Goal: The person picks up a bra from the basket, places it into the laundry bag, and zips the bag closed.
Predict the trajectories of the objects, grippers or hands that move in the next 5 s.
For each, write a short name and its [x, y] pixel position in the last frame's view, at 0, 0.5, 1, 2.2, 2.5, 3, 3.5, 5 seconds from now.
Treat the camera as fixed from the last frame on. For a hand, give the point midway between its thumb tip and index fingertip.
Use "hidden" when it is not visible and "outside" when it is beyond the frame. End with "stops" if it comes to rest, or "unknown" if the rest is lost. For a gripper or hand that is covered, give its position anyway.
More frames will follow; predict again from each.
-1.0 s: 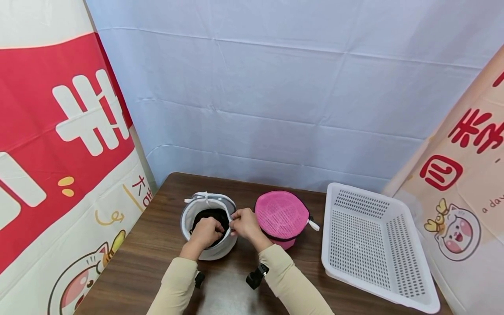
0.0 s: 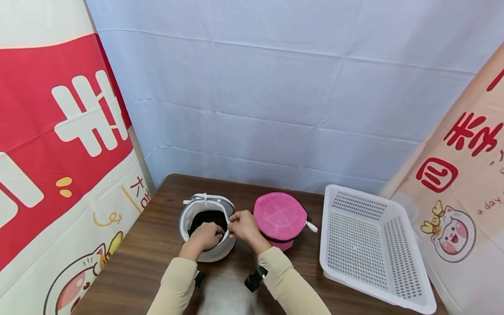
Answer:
left hand: [230, 235] [230, 230] [220, 224] [191, 220] stops
right hand: [235, 223] [234, 224] [234, 226] [237, 226] [236, 226] [238, 211] [238, 207] [238, 200]

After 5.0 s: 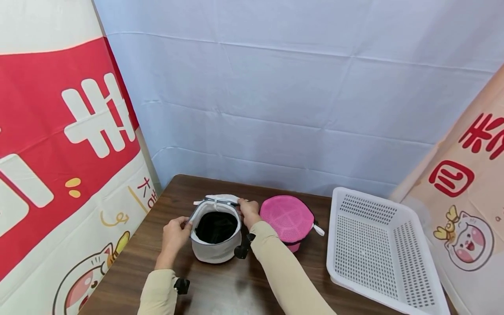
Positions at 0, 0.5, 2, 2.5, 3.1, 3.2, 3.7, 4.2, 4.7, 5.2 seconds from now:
right hand: [243, 202] [242, 200] [246, 191] [245, 191] [241, 193] [241, 193] [242, 196] [243, 199] [241, 203] [242, 209]

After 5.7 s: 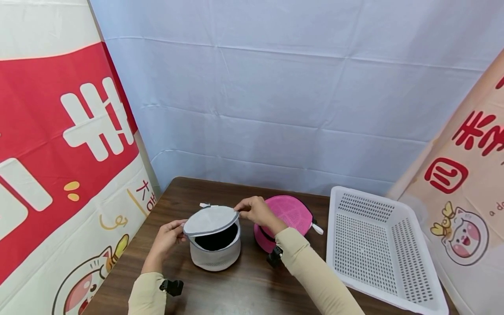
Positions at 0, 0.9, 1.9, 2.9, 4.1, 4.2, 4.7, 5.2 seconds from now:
left hand: [192, 223] [193, 223] [193, 225] [193, 225] [196, 217] [198, 215] [202, 208] [206, 211]

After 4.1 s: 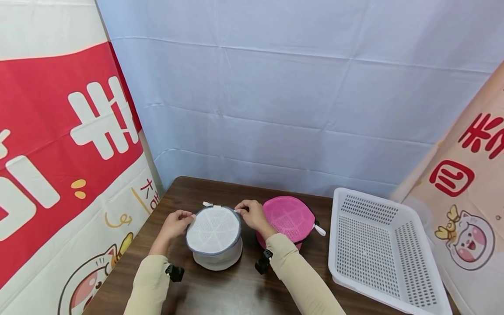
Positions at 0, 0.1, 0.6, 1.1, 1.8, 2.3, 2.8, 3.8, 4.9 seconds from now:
white mesh laundry bag: [215, 237] [215, 237] [214, 236] [215, 237] [216, 237] [214, 234] [213, 233] [213, 231] [213, 226]
left hand: [199, 216] [200, 214] [205, 207] [208, 210] [211, 210] [206, 208] [200, 208] [194, 210] [206, 198]

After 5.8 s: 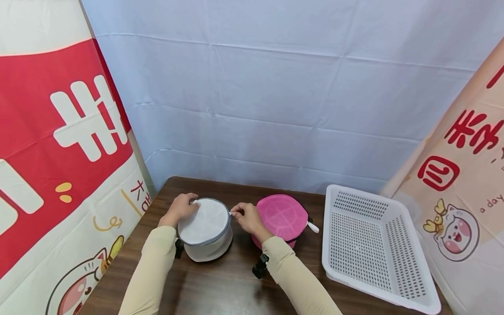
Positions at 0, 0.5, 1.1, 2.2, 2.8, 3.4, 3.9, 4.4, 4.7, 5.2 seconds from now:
left hand: [205, 200] [204, 202] [204, 203] [198, 204] [194, 204] [191, 207] [190, 208] [190, 209] [189, 208] [192, 203]

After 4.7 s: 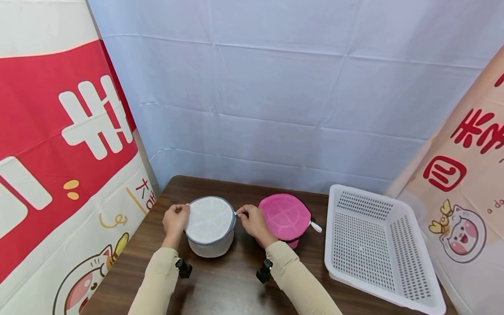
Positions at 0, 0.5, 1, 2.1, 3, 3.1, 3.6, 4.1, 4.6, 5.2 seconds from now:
left hand: [192, 206] [195, 201] [209, 194] [223, 195] [214, 199] [213, 199] [213, 200] [210, 201] [209, 201] [203, 201]

